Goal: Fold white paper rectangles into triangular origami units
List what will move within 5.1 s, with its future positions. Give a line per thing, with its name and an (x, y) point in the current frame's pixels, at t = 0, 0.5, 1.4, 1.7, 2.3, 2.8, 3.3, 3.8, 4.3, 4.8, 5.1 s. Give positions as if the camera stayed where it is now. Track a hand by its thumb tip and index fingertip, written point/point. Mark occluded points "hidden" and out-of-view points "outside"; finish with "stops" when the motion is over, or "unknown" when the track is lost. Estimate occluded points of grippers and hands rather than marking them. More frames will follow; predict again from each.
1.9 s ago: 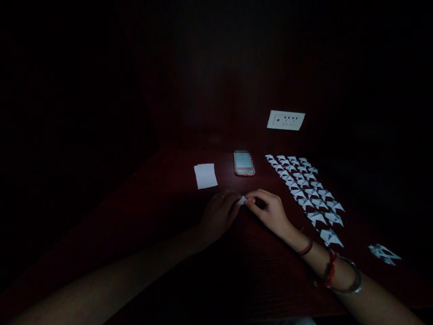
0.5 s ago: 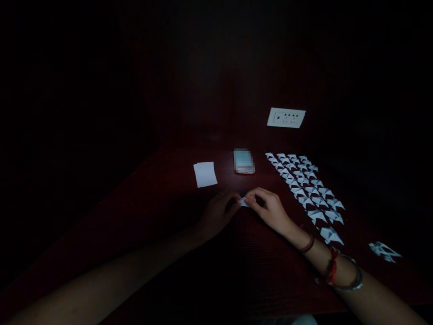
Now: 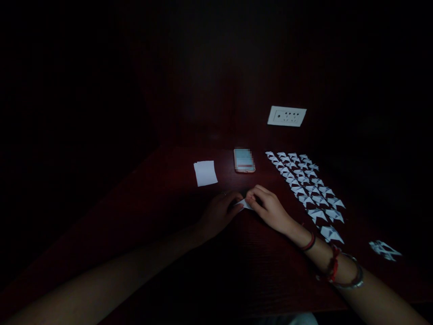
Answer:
left hand: (242, 205)/(244, 201) (241, 202)/(242, 203) (241, 203)/(242, 204) (241, 203)/(241, 206) (240, 200)/(241, 203) (242, 204)/(244, 202) (238, 208)/(239, 198) (241, 215)/(242, 209) (239, 216)/(244, 215) stops
right hand: (250, 199)/(248, 204) (246, 206)/(244, 200) (249, 201)/(248, 205) (250, 200)/(247, 202) (249, 203)/(249, 205) (248, 205)/(248, 205) (248, 209)/(244, 199) (252, 214)/(250, 216) (251, 217)/(247, 217) (256, 217)/(253, 223) (259, 222)/(257, 225)

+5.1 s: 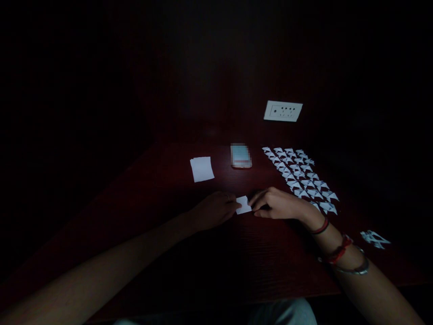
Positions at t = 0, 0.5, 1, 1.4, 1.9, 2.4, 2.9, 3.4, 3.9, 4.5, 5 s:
left hand: (236, 211)/(242, 208) (234, 213)/(244, 210) (229, 213)/(242, 213) (227, 211)/(242, 213) (222, 210)/(237, 214) (230, 209)/(240, 207) stops
right hand: (257, 215)/(256, 219) (257, 216)/(249, 217) (256, 216)/(244, 215) (257, 217)/(245, 216) (256, 213)/(253, 217) (255, 206)/(246, 207) (250, 206)/(249, 203) (253, 198)/(251, 197) (249, 199)/(246, 196) (251, 189)/(249, 192) (251, 195)/(246, 191)

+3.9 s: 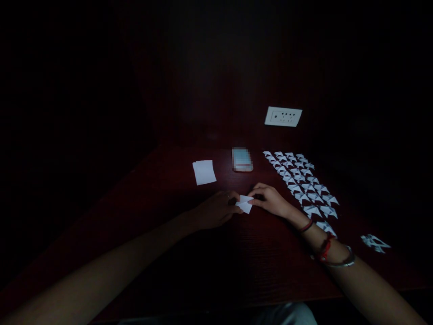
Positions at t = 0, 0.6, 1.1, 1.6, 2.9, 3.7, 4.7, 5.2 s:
right hand: (250, 202)/(247, 199) (252, 192)/(250, 195) (251, 198)/(247, 194) (250, 204)/(244, 198) (254, 202)/(249, 201) (263, 200)/(258, 200) (256, 198)/(252, 189) (254, 197)/(250, 188)

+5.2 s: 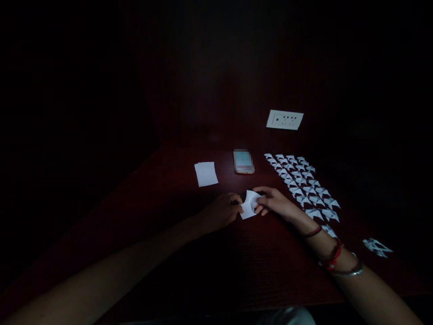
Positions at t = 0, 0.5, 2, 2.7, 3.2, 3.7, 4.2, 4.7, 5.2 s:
small folded white paper: (250, 205) (249, 205) (248, 207) (248, 214) (246, 206) (243, 198) stops
left hand: (237, 212)/(244, 213) (234, 210)/(245, 210) (241, 207)/(246, 204) (243, 207)/(245, 207) (240, 202)/(241, 198) stops
right hand: (257, 200)/(252, 191) (255, 201)/(248, 194) (255, 203)/(249, 200) (252, 208)/(245, 205) (252, 201)/(247, 196) (251, 199)/(243, 197) (249, 200)/(242, 200) stops

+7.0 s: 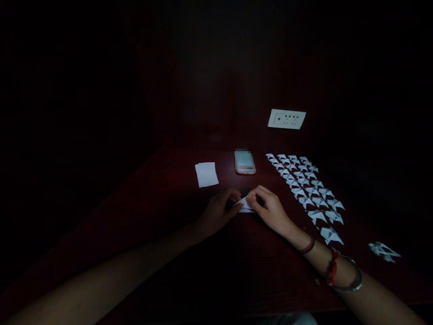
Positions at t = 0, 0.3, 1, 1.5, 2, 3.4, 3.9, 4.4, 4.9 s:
small folded white paper: (245, 206) (243, 207) (243, 210) (244, 213) (242, 211) (243, 214) stops
left hand: (242, 204)/(241, 198) (241, 203)/(240, 198) (241, 209)/(241, 192) (239, 214)/(241, 213) (237, 216)/(244, 212) (235, 220)/(247, 213) (236, 219)/(246, 213) (235, 221)/(246, 213) (236, 229)/(247, 212)
right hand: (250, 198)/(249, 204) (247, 202)/(246, 202) (247, 205)/(247, 199) (248, 210)/(243, 211) (250, 218)/(243, 213) (254, 215)/(247, 217) (253, 215)/(243, 213) (252, 213)/(244, 210) (253, 214)/(242, 215)

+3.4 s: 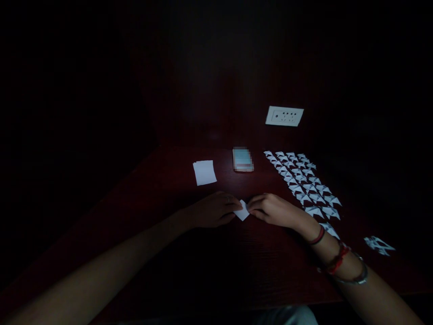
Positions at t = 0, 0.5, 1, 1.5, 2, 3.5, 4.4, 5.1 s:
left hand: (235, 217)/(247, 210) (235, 216)/(246, 210) (235, 218)/(246, 210) (236, 226)/(247, 209) (235, 225)/(245, 215) (236, 220)/(245, 212) (235, 217)/(246, 214) (233, 217)/(245, 214)
right hand: (254, 212)/(247, 214) (252, 212)/(243, 210) (252, 210)/(243, 207) (252, 211)/(242, 212) (253, 213)/(245, 214) (254, 210)/(243, 206) (259, 213)/(243, 213) (256, 217)/(242, 209)

